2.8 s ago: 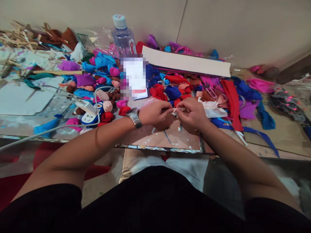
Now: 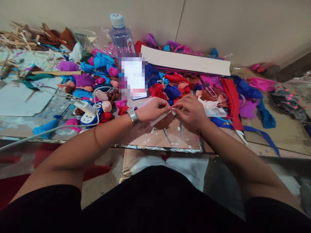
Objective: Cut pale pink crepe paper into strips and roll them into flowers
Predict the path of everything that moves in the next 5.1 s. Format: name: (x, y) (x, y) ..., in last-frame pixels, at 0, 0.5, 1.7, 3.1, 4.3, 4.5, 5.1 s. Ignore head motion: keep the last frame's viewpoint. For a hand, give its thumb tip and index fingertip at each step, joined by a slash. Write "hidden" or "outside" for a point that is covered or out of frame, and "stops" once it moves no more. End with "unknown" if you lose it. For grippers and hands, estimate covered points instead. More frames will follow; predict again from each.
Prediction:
pale pink crepe paper strip: (168, 113) (174, 110) stops

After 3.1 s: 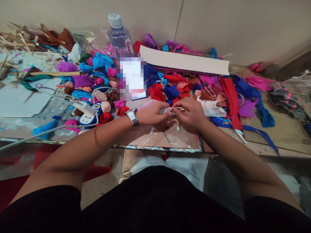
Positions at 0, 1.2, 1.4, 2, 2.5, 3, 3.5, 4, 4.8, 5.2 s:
left hand: (173, 113)/(168, 115) (172, 108)/(169, 109) (172, 108)/(169, 109) (173, 110)/(169, 112) (172, 110)/(167, 114) (174, 110)/(171, 117) (176, 108)/(170, 112) (171, 107)/(168, 109) (172, 110)/(169, 112) (174, 108)/(170, 112)

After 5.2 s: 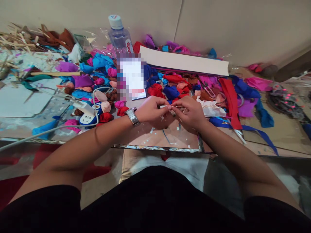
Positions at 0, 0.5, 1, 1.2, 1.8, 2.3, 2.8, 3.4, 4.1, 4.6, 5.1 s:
left hand: (174, 108)/(170, 112) (176, 103)/(171, 115) (173, 107)/(169, 110) (172, 108)/(169, 109) (168, 108)/(169, 109) (174, 106)/(169, 115) (167, 110)/(167, 111) (172, 108)/(169, 111) (174, 108)/(171, 110) (172, 108)/(173, 107) (174, 107)/(172, 110)

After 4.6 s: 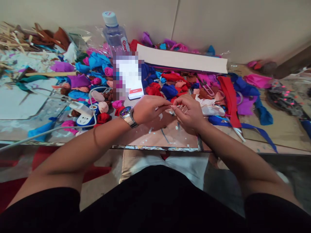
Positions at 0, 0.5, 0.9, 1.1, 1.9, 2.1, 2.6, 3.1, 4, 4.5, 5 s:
left hand: (170, 107)/(172, 106) (172, 106)/(170, 109) (173, 109)/(168, 113) (171, 108)/(168, 110) (172, 109)/(168, 111) (170, 109)/(169, 109) (171, 107)/(169, 107) (171, 106)/(171, 107) (172, 107)/(173, 109) (173, 106)/(171, 110) (173, 107)/(170, 106)

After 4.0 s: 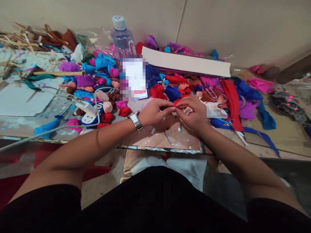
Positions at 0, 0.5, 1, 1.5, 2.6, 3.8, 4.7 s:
pale pink crepe paper strip: (175, 112) (175, 112) (175, 112) (175, 112) (175, 112) (175, 111) (180, 128)
left hand: (176, 109)/(176, 111) (176, 108)/(175, 112) (176, 109)/(173, 108) (178, 107)/(174, 108) (177, 108)/(177, 108) (176, 107)/(175, 106) (171, 120)/(173, 120)
right hand: (174, 108)/(176, 109) (176, 108)/(173, 106) (176, 109)/(174, 108) (176, 108)/(175, 108) (174, 108)/(178, 107) (175, 107)/(176, 107) (157, 96)/(155, 104)

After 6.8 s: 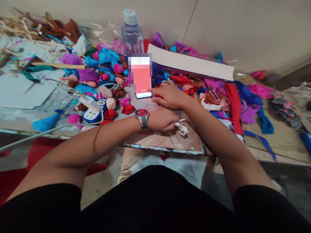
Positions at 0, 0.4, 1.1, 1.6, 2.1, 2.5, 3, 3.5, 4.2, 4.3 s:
pale pink crepe paper strip: (182, 127) (181, 128) (181, 128) (181, 128) (181, 127) (181, 128) (181, 127) (181, 117) (179, 107) (178, 106)
left hand: (174, 124)/(175, 126) (174, 124)/(175, 127) (174, 125)/(173, 127) (174, 125)/(172, 127) (174, 125)/(171, 127) (174, 125)/(172, 127) (175, 123)/(172, 126) (172, 105)/(173, 107) (164, 85)/(165, 93) (166, 86)/(166, 93)

